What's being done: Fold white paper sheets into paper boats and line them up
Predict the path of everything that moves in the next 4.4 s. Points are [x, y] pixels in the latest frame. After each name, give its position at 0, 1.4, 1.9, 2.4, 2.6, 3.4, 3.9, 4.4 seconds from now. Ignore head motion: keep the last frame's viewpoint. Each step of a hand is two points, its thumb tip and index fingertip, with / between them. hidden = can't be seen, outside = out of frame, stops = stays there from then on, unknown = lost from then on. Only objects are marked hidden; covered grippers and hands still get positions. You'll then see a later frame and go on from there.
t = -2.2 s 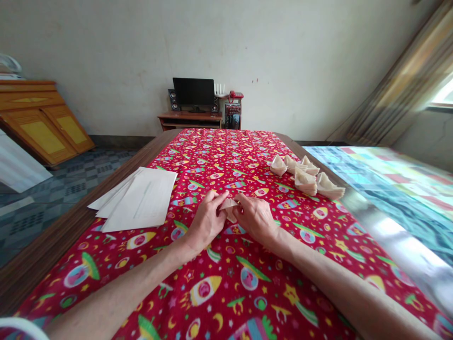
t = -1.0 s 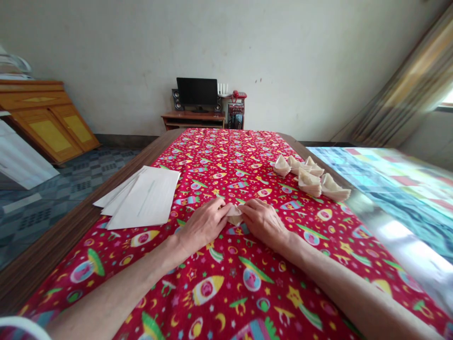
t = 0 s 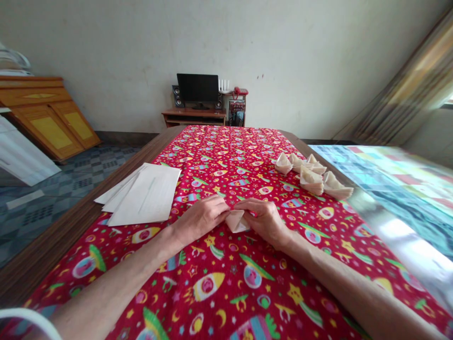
left hand: [229, 212]/[228, 216] [230, 218]/[234, 218] [229, 224]/[234, 221] [229, 218]/[229, 222] [229, 216]/[227, 220] [232, 213]/[225, 219] [230, 216]/[224, 219] [227, 208]/[223, 216]
right hand: [244, 212]/[233, 211] [247, 218]/[245, 217] [246, 219]/[244, 218] [245, 221]/[244, 224] [245, 219]/[245, 222] [242, 215]/[247, 216] [243, 216]/[248, 217] [245, 209]/[248, 218]

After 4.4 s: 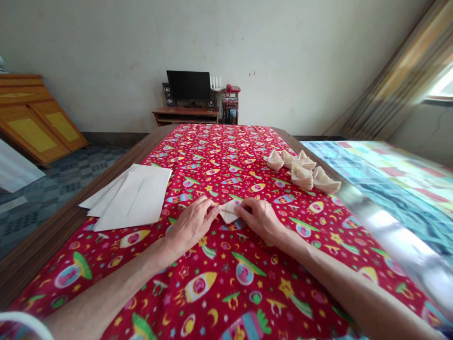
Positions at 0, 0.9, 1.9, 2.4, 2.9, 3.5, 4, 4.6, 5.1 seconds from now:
left hand: [220, 207]/[216, 214] [221, 208]/[226, 205] [220, 217]/[222, 219] [217, 216]/[216, 219] [219, 215]/[216, 218] [219, 214]/[214, 217] [218, 209]/[214, 211] [226, 205]/[224, 211] [227, 207]/[226, 211]
right hand: [237, 207]/[241, 215] [232, 208]/[227, 202] [236, 218]/[236, 220] [233, 212]/[236, 216] [231, 212]/[235, 212] [228, 213]/[236, 214] [231, 215]/[235, 214] [231, 207]/[231, 209] [233, 208]/[231, 214]

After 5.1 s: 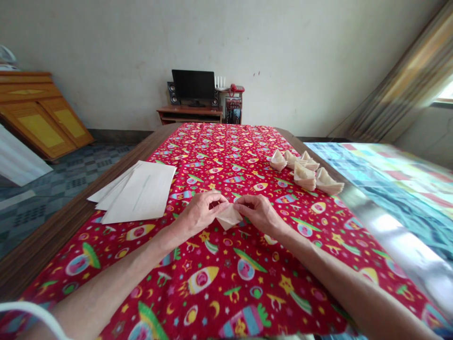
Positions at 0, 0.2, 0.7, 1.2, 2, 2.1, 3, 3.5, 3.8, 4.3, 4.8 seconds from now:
folded white paper boat: [229, 217] [230, 215] [231, 213] [233, 203] [232, 204] [231, 204] [236, 203] [235, 205] [232, 204] [233, 204] [230, 200]
left hand: [229, 204]/[228, 209] [231, 206]/[230, 210] [230, 204]/[229, 207] [220, 193]/[218, 197] [211, 201]/[213, 202] [213, 202]/[223, 197] [209, 220]/[235, 207] [201, 220]/[221, 213] [212, 205]/[223, 199] [221, 203]/[229, 191] [226, 198]/[221, 187]
right hand: [235, 206]/[233, 212] [235, 205]/[233, 210] [235, 205]/[236, 210] [245, 196]/[246, 201] [254, 197]/[254, 201] [253, 198]/[253, 200] [242, 214]/[242, 216] [254, 211]/[254, 217] [248, 209]/[251, 212] [245, 207]/[246, 207] [240, 210]/[243, 214]

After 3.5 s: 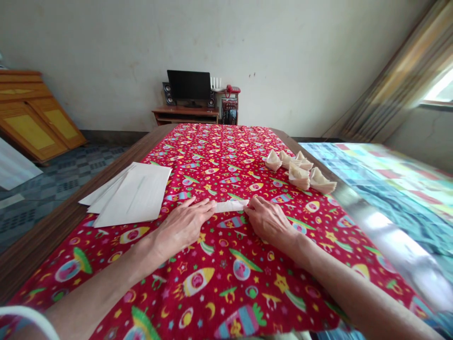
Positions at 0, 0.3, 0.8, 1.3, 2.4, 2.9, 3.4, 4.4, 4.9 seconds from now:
folded white paper boat: [231, 206] [228, 205] [229, 204] [226, 201] [230, 213] [230, 212] [244, 202] [279, 178] [280, 179]
left hand: [197, 222]/[218, 213] [208, 206]/[219, 200] [217, 204]/[225, 192] [222, 199]/[217, 188] [227, 211]/[229, 195] [232, 207]/[232, 199] [224, 206]/[226, 194] [222, 213]/[232, 214] [179, 204]/[181, 193]
right hand: [250, 211]/[250, 217] [244, 209]/[246, 212] [241, 207]/[242, 207] [236, 210]/[239, 214] [237, 212]/[240, 220] [234, 212]/[232, 214] [250, 198]/[248, 202] [282, 171]/[285, 178] [243, 219]/[249, 225]

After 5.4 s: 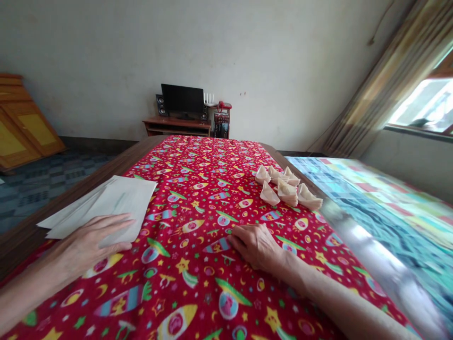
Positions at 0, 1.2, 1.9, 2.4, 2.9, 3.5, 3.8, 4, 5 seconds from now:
white paper sheet: [117, 205] [107, 213] [191, 220] [211, 222] [215, 240] [214, 228] [214, 226] stops
left hand: [130, 242]/[135, 223] [132, 236]/[127, 241] [215, 250]/[212, 253] [195, 275]/[206, 223] [195, 249]/[208, 243] [195, 232]/[190, 243] [194, 229]/[194, 222] [206, 234]/[216, 220] [216, 244]/[225, 227]
right hand: [232, 238]/[238, 244] [231, 237]/[240, 245] [232, 239]/[225, 223] [237, 236]/[229, 237] [251, 249]/[237, 247] [236, 223]/[243, 233] [235, 219]/[239, 228] stops

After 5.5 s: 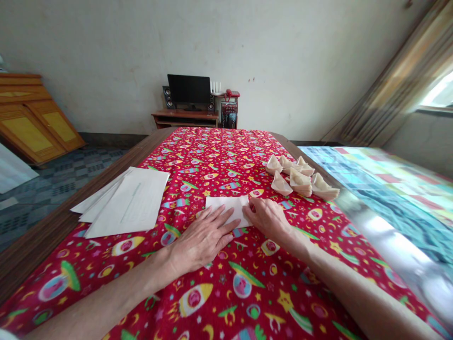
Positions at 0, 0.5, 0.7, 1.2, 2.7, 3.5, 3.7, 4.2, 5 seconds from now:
white paper sheet: [229, 212] [229, 210] [229, 212] [229, 212] [230, 209] [231, 223] [232, 228] [231, 222] [231, 215]
left hand: [231, 237]/[241, 222] [231, 238]/[240, 221] [225, 242]/[237, 225] [216, 241]/[222, 229] [217, 226]/[223, 218] [213, 229]/[222, 227] [212, 234]/[222, 237] [220, 234]/[227, 234] [223, 212]/[211, 222]
right hand: [249, 205]/[252, 210] [233, 252]/[233, 219] [243, 255]/[238, 224] [244, 244]/[238, 228] [235, 228]/[230, 227] [251, 221]/[246, 220] [250, 225]/[248, 227] [254, 234]/[249, 235] [247, 217]/[252, 228]

